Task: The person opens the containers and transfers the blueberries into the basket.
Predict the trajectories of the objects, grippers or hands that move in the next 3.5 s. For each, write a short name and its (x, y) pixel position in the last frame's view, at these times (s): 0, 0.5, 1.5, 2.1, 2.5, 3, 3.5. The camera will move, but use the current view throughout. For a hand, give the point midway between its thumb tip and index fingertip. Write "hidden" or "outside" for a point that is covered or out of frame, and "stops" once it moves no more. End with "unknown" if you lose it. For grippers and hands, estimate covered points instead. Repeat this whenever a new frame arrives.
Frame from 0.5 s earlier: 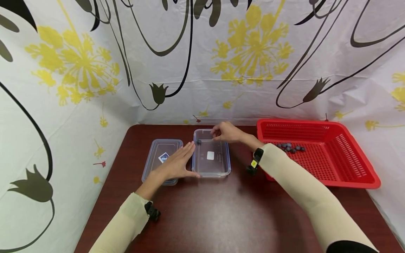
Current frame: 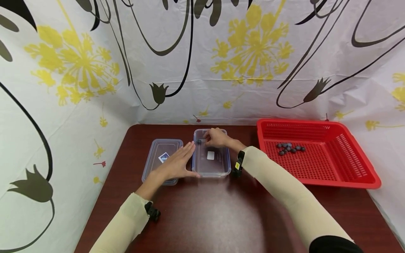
blueberry: (199, 142) (199, 142) (200, 141) (208, 134) (229, 131) (266, 130) (288, 136)
right hand: (208, 141) (205, 143) (204, 143) (212, 136) (233, 133) (269, 132) (291, 137)

